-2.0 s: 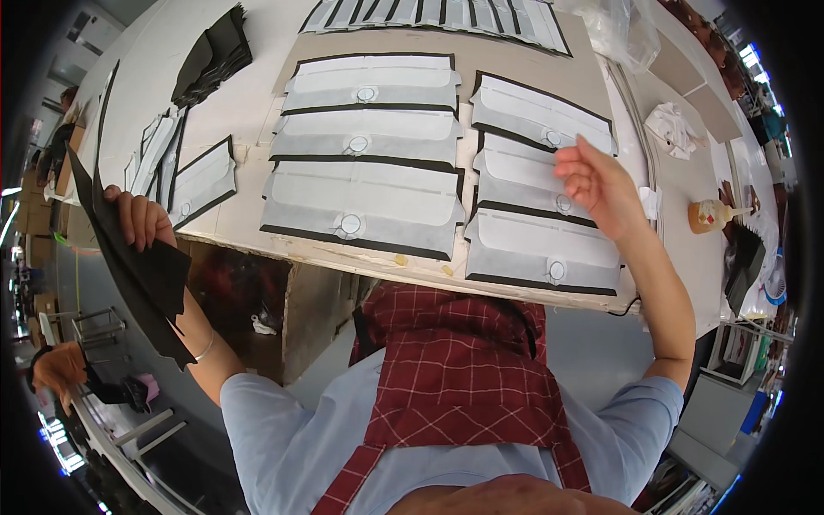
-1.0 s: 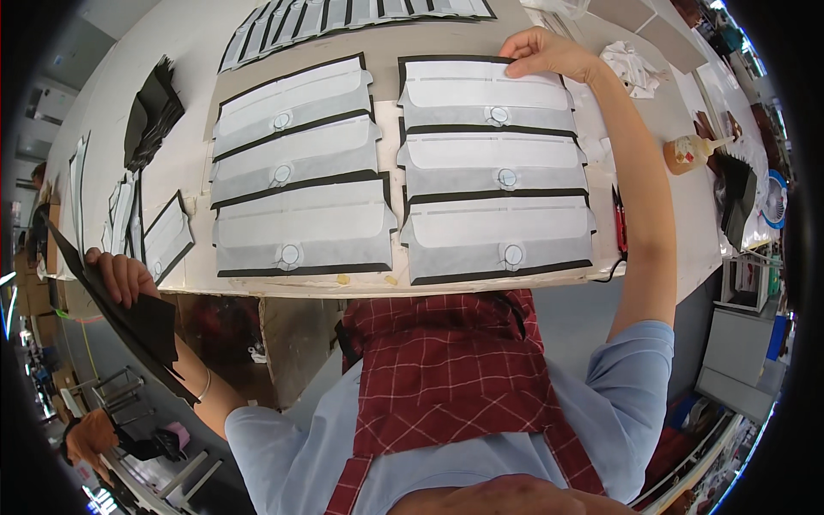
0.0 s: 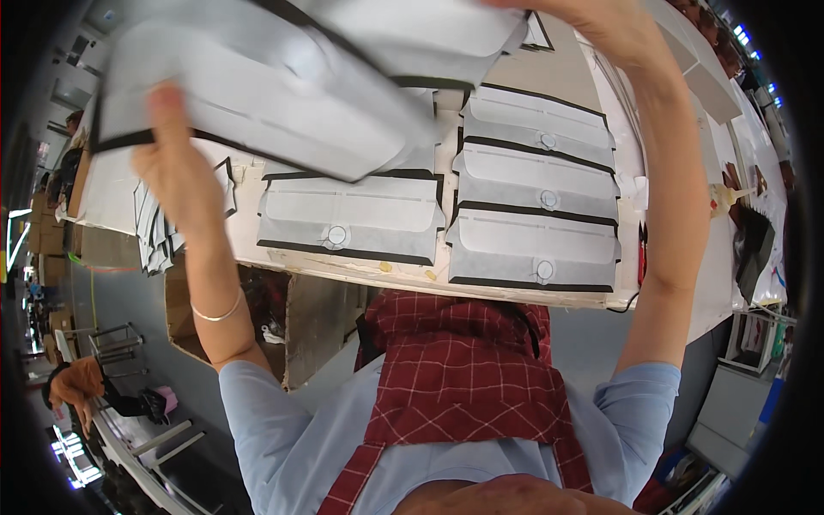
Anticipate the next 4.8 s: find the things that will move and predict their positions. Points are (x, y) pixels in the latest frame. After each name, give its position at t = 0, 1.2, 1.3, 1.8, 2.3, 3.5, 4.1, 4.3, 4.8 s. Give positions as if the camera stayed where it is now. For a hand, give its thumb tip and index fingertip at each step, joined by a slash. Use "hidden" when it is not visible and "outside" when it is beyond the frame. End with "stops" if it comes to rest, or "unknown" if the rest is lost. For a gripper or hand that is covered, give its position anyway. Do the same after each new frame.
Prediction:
grey panel with black edges and round snap: (431, 32) (534, 76) stops
grey panel with black edges and round snap: (257, 90) (292, 98) (304, 86) (311, 42) (363, 51) (375, 56) (373, 58) (369, 57) (377, 53)
left hand: (150, 91)/(195, 102) (215, 68)/(237, 59) (226, 58)/(248, 50) (284, 32)/(278, 13) (293, 47)/(284, 44) (316, 125)/(283, 83) (344, 140)/(288, 98) (340, 138)/(286, 97) (206, 202)/(180, 189)
right hand: outside (534, 43)/(524, 26) (460, 68)/(446, 43) outside (417, 13)/(412, 6) (428, 25)/(425, 21) (427, 32)/(425, 24) (420, 30)/(420, 23) (340, 106)/(331, 98)

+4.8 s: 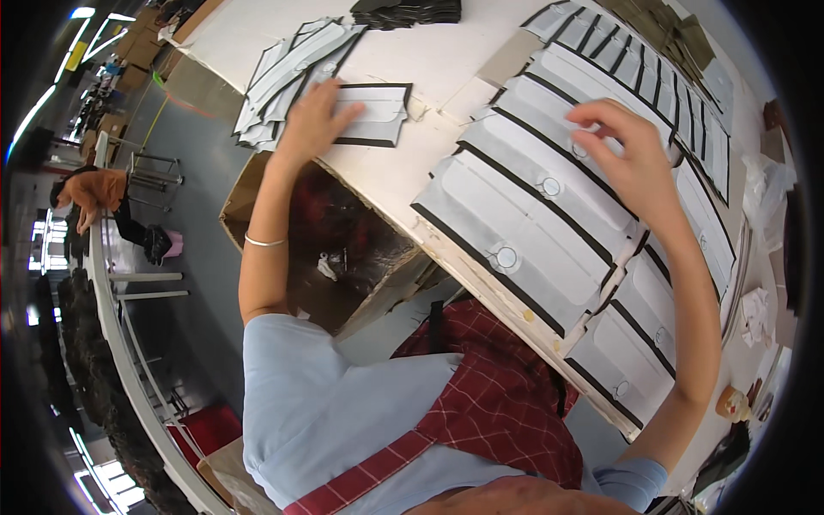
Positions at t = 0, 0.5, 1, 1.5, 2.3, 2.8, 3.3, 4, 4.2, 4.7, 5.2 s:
grey panel with black edges and round snap: (363, 113) (385, 128) (302, 0) (750, 178) (728, 207) stops
grey panel with black edges and round snap: hidden hidden hidden (285, 33) (297, 7) (540, 13) (547, 110) (644, 98) (635, 54) (653, 37) (632, 53)
grey panels with black backing: hidden hidden hidden (285, 25) outside outside outside (347, 80) (355, 83) stops
pile of grey black-edged panels: (290, 75) (323, 76) (310, 93) (314, 78) stops
left hand: (360, 107)/(336, 76) (348, 79)/(323, 55) (320, 60)/(316, 65) (271, 50)/(274, 56) (269, 29)/(268, 39) (503, 20)/(475, 28) (530, 62)/(519, 63) (323, 55)/(308, 58) (404, 38)/(386, 9) (597, 11)/(582, 4) (560, 16)/outside
right hand: (581, 138)/(576, 121) (423, 121)/(437, 93) outside (773, 196)/(769, 181) (743, 202)/(751, 193) (500, 70)/(489, 38) (534, 93)/(523, 63) (701, 119)/(681, 100) (715, 89)/(697, 58) unknown

